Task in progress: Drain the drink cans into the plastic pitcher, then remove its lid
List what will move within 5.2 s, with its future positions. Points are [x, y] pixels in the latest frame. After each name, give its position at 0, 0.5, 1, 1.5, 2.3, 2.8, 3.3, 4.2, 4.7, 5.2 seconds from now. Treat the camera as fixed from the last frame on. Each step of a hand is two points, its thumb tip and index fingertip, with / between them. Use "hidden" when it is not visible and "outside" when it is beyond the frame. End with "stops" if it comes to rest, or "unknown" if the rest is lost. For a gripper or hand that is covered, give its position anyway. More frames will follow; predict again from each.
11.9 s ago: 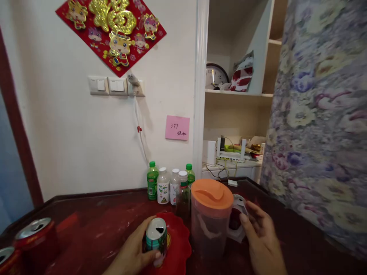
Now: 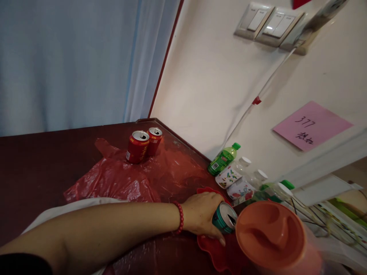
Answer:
clear plastic pitcher with orange lid: hidden hidden [321, 268] hidden hidden hidden hidden hidden hidden outside
teal green drink can: [224, 218] [224, 218] [224, 216] [235, 221] outside [317, 260] outside hidden hidden hidden
red drink can: [137, 147] [137, 147] [137, 147] [137, 147] hidden hidden hidden hidden hidden [199, 156]
left hand: [226, 251]/[223, 209] [226, 248]/[224, 210] [222, 240]/[228, 209] [235, 234]/[235, 208] outside/[320, 253] [311, 268]/[317, 245] outside/[341, 251] [176, 141]/[166, 129] unknown

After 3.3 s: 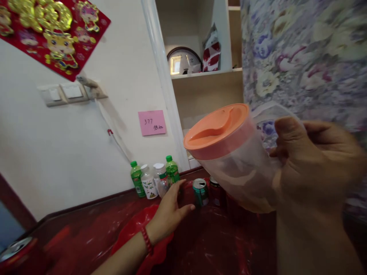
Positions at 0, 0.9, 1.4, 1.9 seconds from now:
clear plastic pitcher with orange lid: [232, 159] hidden hidden [186, 193]
left hand: [192, 205]/[187, 180] [11, 261]/[8, 255] unknown

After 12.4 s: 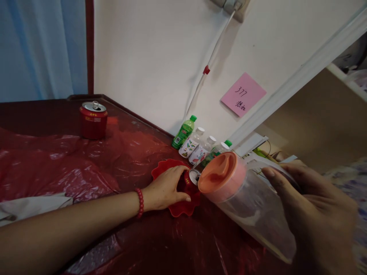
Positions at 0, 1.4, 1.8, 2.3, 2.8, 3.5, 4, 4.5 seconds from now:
clear plastic pitcher with orange lid: [244, 200] [321, 200] outside outside outside hidden hidden [283, 199]
red drink can: [190, 183] [188, 179] [190, 175] [235, 195] [245, 208] hidden hidden hidden
red drink can: [93, 121] [93, 121] [93, 121] [93, 121] [93, 121] [93, 121] [93, 121] [164, 140]
left hand: [190, 200]/[191, 173] [191, 190]/[189, 168] [195, 184]/[190, 161] [244, 210]/[235, 180] [249, 223]/[247, 198] [205, 187]/[206, 174] unknown
right hand: [264, 169]/[270, 168] outside unknown

